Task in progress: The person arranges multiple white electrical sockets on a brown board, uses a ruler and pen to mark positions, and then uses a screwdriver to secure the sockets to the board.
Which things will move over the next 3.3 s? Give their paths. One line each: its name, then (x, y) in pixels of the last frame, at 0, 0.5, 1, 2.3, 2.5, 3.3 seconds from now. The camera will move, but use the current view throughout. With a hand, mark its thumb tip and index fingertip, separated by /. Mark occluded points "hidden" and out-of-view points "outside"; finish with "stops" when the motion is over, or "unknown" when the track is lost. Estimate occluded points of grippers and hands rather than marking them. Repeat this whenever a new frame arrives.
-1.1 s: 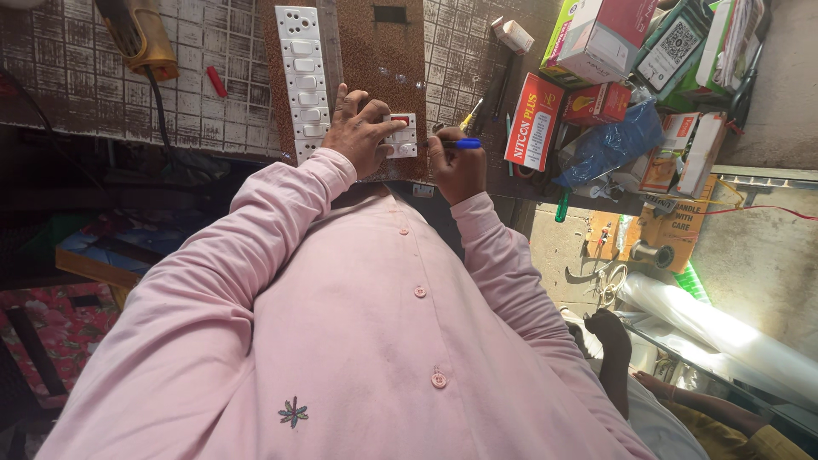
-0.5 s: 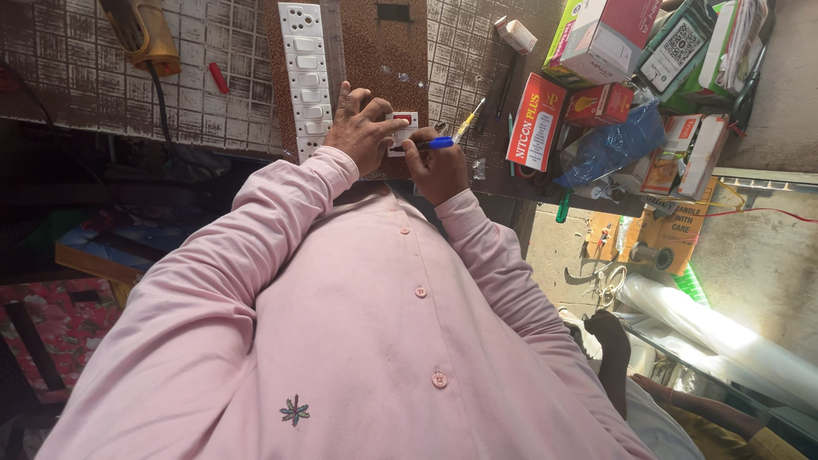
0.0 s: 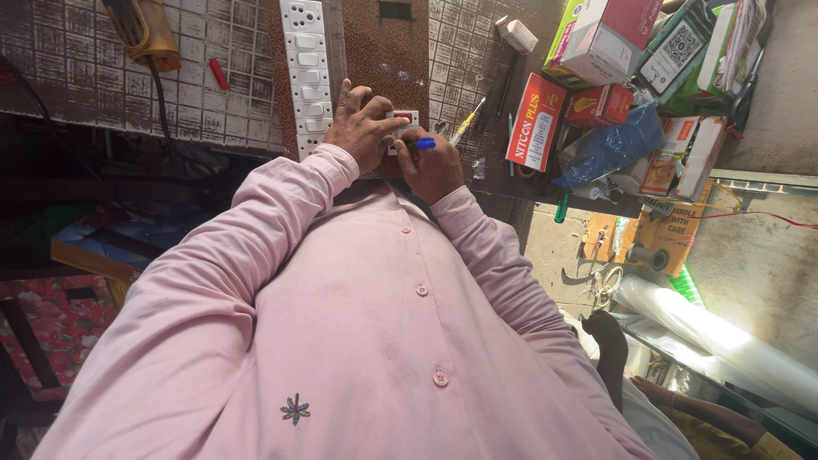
blue-capped pen: (415, 144) (461, 141) (447, 146) (452, 193) (466, 204) (458, 268)
small white switch with red indicator: (404, 129) (403, 133) (404, 133) (396, 142) (396, 126) (193, 10)
left hand: (388, 141)/(408, 122) (386, 141)/(408, 124) (386, 143)/(406, 124) (394, 162)/(395, 127) (394, 143)/(387, 119) (201, 35)/outside
right hand: (397, 145)/(404, 141) (440, 135)/(444, 137) (426, 141)/(431, 141) (443, 175)/(445, 167) (458, 184)/(460, 175) (455, 250)/(459, 242)

